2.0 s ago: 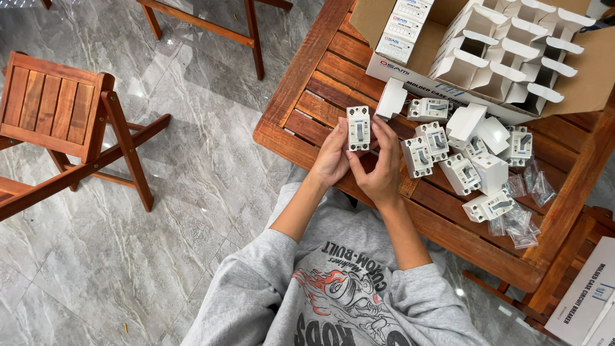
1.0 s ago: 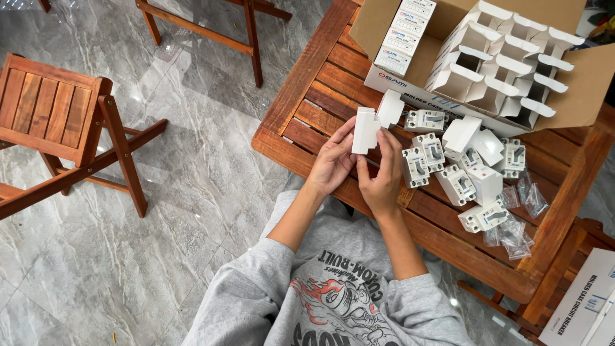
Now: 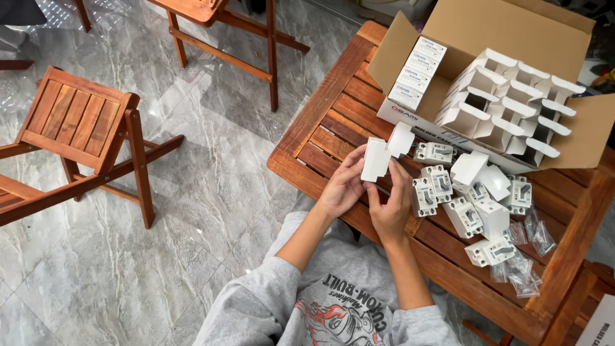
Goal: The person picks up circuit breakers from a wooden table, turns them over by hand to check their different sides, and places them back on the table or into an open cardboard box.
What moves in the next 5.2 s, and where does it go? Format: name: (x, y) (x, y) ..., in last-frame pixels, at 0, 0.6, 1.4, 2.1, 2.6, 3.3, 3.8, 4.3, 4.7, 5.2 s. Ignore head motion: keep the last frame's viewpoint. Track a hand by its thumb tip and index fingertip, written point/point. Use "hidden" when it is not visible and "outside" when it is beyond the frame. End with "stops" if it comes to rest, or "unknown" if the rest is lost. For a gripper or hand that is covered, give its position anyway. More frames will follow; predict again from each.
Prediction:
left hand: (363, 163)/(368, 146) (364, 161)/(370, 147) (367, 165)/(374, 153) (371, 170)/(381, 156) (370, 164)/(377, 164) (360, 156)/(372, 144) (368, 165)/(375, 152) (363, 161)/(372, 152) (362, 160)/(371, 149) (365, 159)/(375, 148)
right hand: (367, 181)/(392, 161) (367, 178)/(393, 161) (358, 183)/(403, 156) (358, 184)/(396, 162) (354, 187)/(381, 165) (369, 180)/(388, 160) (368, 181)/(390, 157) (359, 183)/(390, 158) stops

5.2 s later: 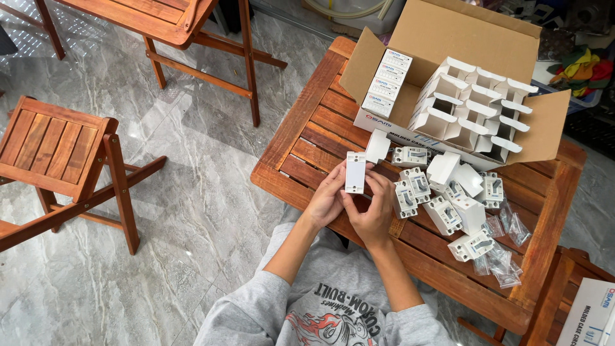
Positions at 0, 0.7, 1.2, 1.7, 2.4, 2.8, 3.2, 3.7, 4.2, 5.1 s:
white circuit breaker: (356, 173) (355, 173) (358, 165) (360, 167) (351, 178) (355, 176) (360, 176) (367, 182) (358, 175) (378, 188)
left hand: (344, 168)/(354, 156) (341, 168)/(350, 158) (344, 170)/(345, 150) (348, 178)/(347, 157) (340, 178)/(346, 153) (340, 173)/(347, 153) (355, 183)/(356, 160) (366, 194)/(366, 165) (336, 171)/(352, 161) (397, 143)/(406, 138)
right hand: (341, 191)/(364, 175) (345, 192)/(367, 174) (363, 184)/(368, 167) (362, 188)/(372, 169) (353, 189)/(372, 171) (353, 189)/(371, 172) (352, 183)/(370, 173) (350, 182)/(370, 176) (362, 184)/(373, 172) (373, 191)/(392, 176)

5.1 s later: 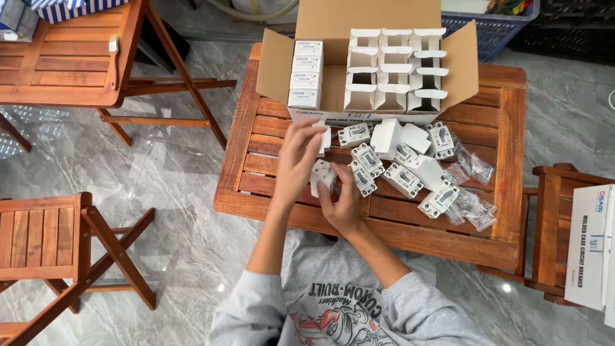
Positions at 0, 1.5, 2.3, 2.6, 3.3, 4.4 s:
white circuit breaker: (323, 178) (355, 179) (308, 183) (310, 189) (321, 194) (320, 194)
small white cardboard box: (364, 40) (309, 181) (314, 179) (314, 183) (324, 191) (325, 191)
small clear bag of screws: hidden hidden hidden hidden (465, 168) (372, 182)
left hand: (314, 134)/(322, 125) (326, 191)/(297, 167) (327, 199)/(301, 175) (324, 204)/(303, 176) (331, 207)/(319, 187) (327, 205)/(314, 187)
right hand: (319, 182)/(333, 162) (363, 188)/(379, 158) (303, 198)/(304, 176) (313, 200)/(311, 185) (459, 173)/(472, 163) (377, 179)/(375, 171)

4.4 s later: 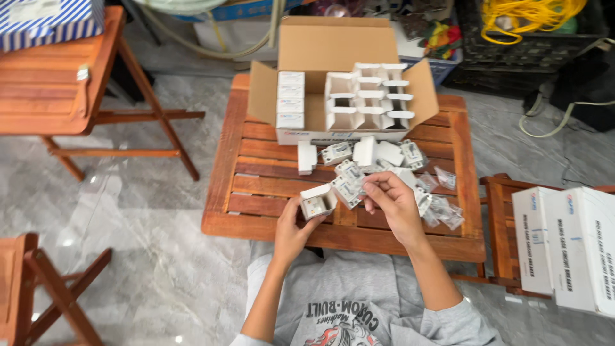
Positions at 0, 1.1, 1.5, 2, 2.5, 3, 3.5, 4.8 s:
small white cardboard box: (318, 202) (315, 201) (314, 205) (315, 203) (315, 204) (324, 156) (323, 64) (322, 83)
small clear bag of screws: (366, 186) (321, 201) hidden hidden hidden hidden hidden hidden
left hand: (323, 214)/(308, 198) (315, 217)/(311, 206) (312, 215)/(302, 203) (311, 214)/(312, 207) (315, 218)/(317, 212) (314, 181)/(299, 148) (318, 106)/(301, 84) (323, 177)/(323, 157)
right hand: (370, 183)/(368, 177) (339, 210)/(342, 187) (328, 205)/(328, 192) (326, 204)/(322, 198) (325, 213)/(323, 204) (336, 170)/(328, 147) (322, 65)/(326, 45) (417, 181)/(409, 179)

